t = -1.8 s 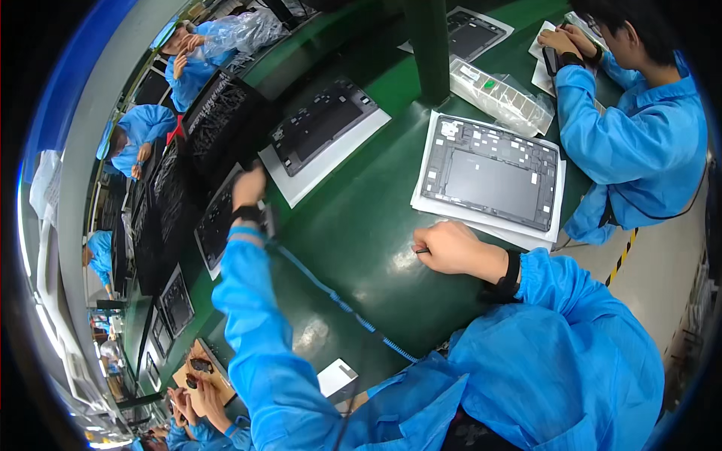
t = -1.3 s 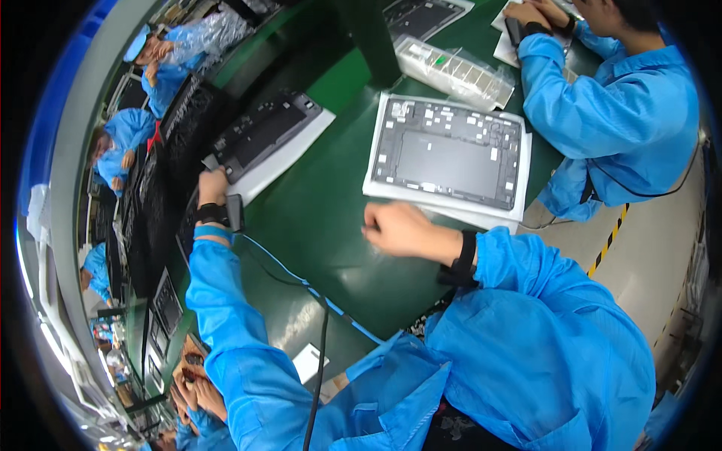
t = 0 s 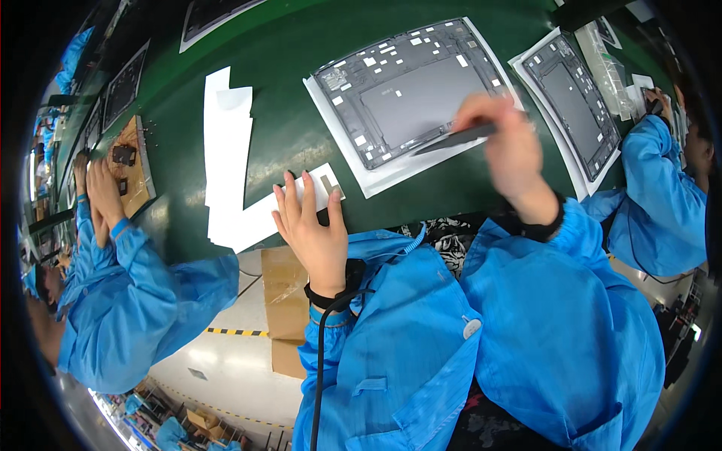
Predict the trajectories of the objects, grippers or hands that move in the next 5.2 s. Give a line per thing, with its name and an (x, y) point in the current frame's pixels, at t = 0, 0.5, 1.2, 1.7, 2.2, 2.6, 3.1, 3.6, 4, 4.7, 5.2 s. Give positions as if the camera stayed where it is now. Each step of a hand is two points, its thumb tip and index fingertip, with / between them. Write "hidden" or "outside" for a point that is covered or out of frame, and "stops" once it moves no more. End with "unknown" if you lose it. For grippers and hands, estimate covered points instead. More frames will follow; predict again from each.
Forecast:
black tweezers: (457, 139) (371, 144) (378, 144) (374, 145) (374, 146) (382, 137) (393, 113) (393, 116) (393, 111) (398, 106) (357, 136)
small gray sticker: hidden hidden hidden hidden hidden (338, 160) (355, 135) (356, 138) stops
left hand: (335, 193)/(307, 175) (342, 177)/(312, 157) (346, 179)/(313, 158) (347, 179)/(313, 158) (349, 179)/(314, 158) (350, 180)/(314, 159) (352, 169)/(337, 148) (355, 169)/(338, 148) (356, 170)/(338, 147) (365, 171)/(337, 146) (328, 187)/(302, 167)
right hand: (493, 90)/(457, 126) (354, 145)/(358, 150) (363, 145)/(365, 150) (359, 147)/(363, 152) (359, 145)/(364, 150) (369, 135)/(361, 132) (379, 112)/(378, 112) (379, 114)/(378, 116) (377, 109)/(378, 113) (389, 95)/(385, 102) (345, 135)/(349, 142)

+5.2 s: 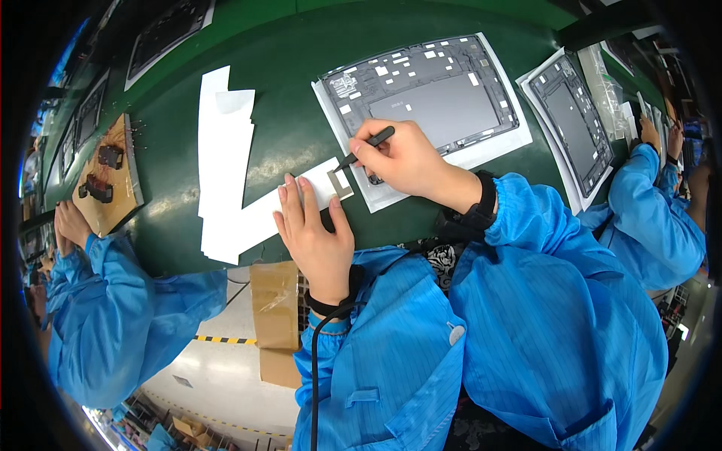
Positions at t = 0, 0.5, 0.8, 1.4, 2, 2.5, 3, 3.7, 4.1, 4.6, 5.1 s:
black tweezers: (364, 149) (365, 151) (362, 152) (360, 151) (380, 84) (376, 79) (402, 112) (362, 153) (462, 100) (525, 109) (525, 108)
small gray sticker: hidden hidden hidden (330, 172) (343, 105) (337, 106) (345, 106) stops
small gray sticker: hidden hidden hidden hidden hidden hidden hidden (333, 181) (411, 112) (499, 121) (502, 121)
left hand: (330, 200)/(303, 178) (334, 199)/(310, 177) (347, 204)/(336, 185) (346, 204)/(334, 184) (343, 150)/(330, 140) (349, 135)/(336, 112) (339, 173)/(309, 143) (337, 191)/(312, 175) (327, 195)/(307, 175) (496, 146)/(492, 125) (491, 149)/(486, 129)
right hand: (353, 148)/(355, 155) (354, 151)/(355, 155) (353, 151)/(354, 156) (347, 150)/(348, 151) (372, 76)/(367, 82) (368, 71)/(366, 77) (392, 98)/(385, 111) (351, 150)/(350, 155) (460, 98)/(455, 83) (524, 101)/(524, 99) (523, 101)/(524, 101)

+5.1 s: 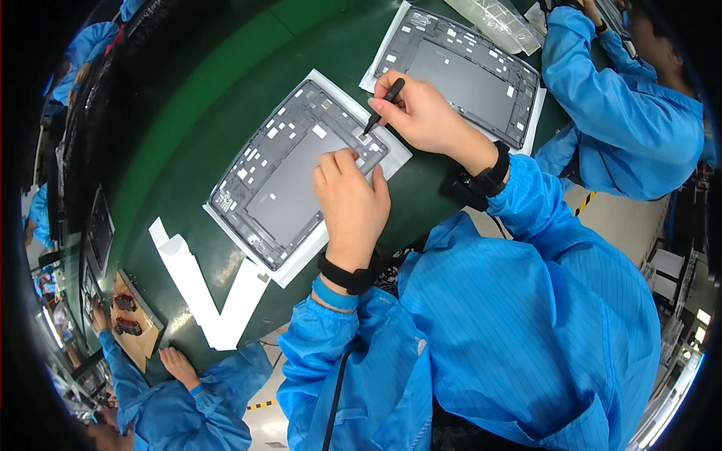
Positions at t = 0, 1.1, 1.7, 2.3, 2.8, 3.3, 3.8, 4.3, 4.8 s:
gray tablet housing on white sheet: (296, 173) (262, 127) (157, 121) stops
gray tablet housing on white sheet: hidden outside outside outside outside (295, 181) (326, 191) stops
black tweezers: (384, 107) (387, 125) (381, 168) (388, 168) (395, 168) (421, 138) (348, 194) (277, 254) (280, 247)
left hand: (374, 169)/(356, 155) (172, 174)/(178, 179) (161, 51)/(156, 53) outside outside/(207, 5) (199, 236)/(204, 222) (280, 273)/(256, 259) (278, 276)/(256, 267) (280, 275)/(259, 267)
right hand: (373, 103)/(380, 99) (380, 134)/(392, 132) (389, 172)/(399, 160) (386, 173)/(396, 167) (397, 170)/(404, 164) (404, 102)/(378, 118) (412, 121)/(412, 111) (267, 265)/(272, 262) (266, 257)/(274, 256)

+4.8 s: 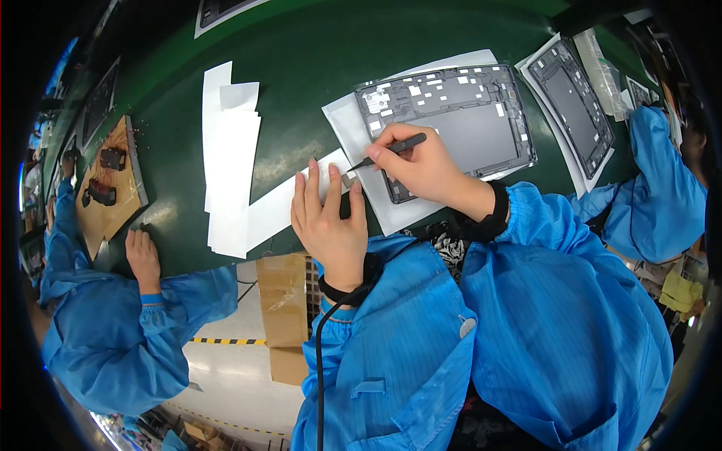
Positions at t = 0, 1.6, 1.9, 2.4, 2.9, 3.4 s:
black tweezers: (387, 152) (413, 110) (438, 128) (384, 160) stops
small gray sticker: (349, 175) (376, 124) (372, 130) stops
left hand: (352, 187)/(334, 167) (379, 158)/(370, 128) (356, 174)/(339, 140) (339, 190)/(320, 167) (346, 186)/(322, 166) unknown
right hand: (366, 155)/(371, 159) (397, 107)/(402, 112) (428, 116)/(428, 126) (369, 161)/(378, 164) stops

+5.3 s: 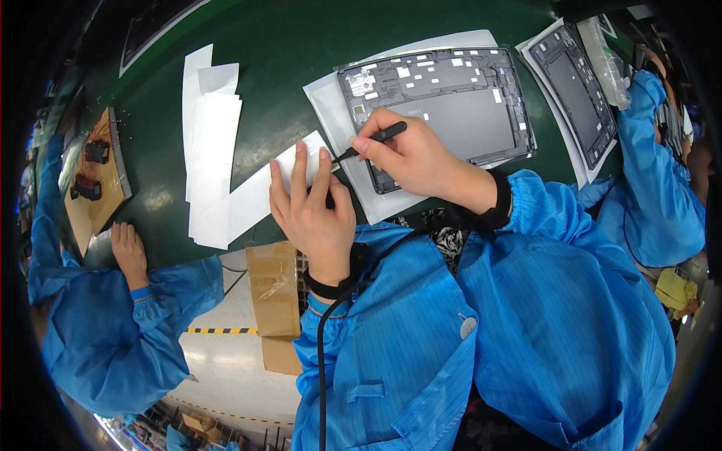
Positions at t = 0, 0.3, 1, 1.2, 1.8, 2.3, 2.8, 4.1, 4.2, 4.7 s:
black tweezers: (370, 142) (372, 139) (373, 141) (372, 141) (363, 140) (363, 142) (363, 144) (366, 139) (366, 139) (434, 152)
small gray sticker: hidden hidden hidden hidden hidden (337, 179) (337, 179) (338, 175) (337, 174) (381, 157)
right hand: (355, 143)/(364, 146) (356, 138)/(364, 143) (356, 143)/(364, 145) (356, 145)/(365, 144) (352, 138)/(353, 139) (348, 147)/(355, 150) (349, 150)/(353, 150) (349, 143)/(345, 140) (350, 141)/(345, 139) (428, 145)/(414, 139)

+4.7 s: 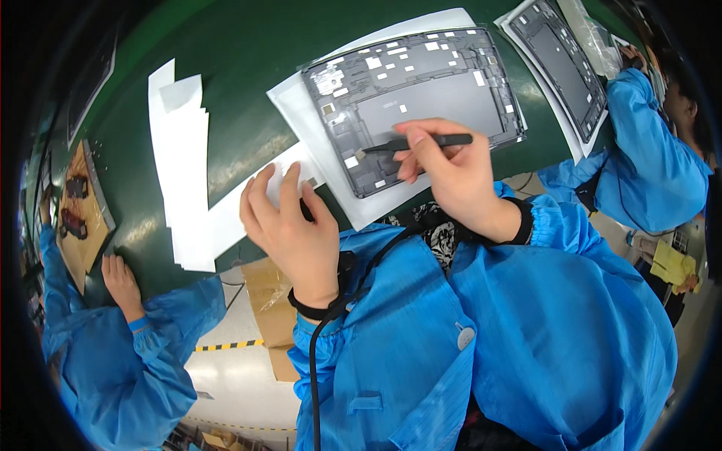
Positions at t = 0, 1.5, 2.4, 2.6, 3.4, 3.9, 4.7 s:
black tweezers: (417, 143) (441, 133) (340, 142) (339, 146) (534, 132) (529, 139) (589, 143)
small gray sticker: (312, 182) (312, 182) (312, 182) (312, 183) (490, 111) (485, 113) hidden
left hand: (300, 188)/(294, 166) (336, 193)/(318, 163) (314, 192)/(292, 166) (315, 192)/(293, 166) (428, 147)/(423, 138) (481, 142)/(470, 136) (502, 142)/(496, 109)
right hand: (410, 136)/(394, 131) (425, 122)/(415, 132) (325, 148)/(328, 155) (325, 156)/(326, 159) (536, 124)/(528, 115) (526, 128)/(523, 120) (592, 132)/(577, 123)

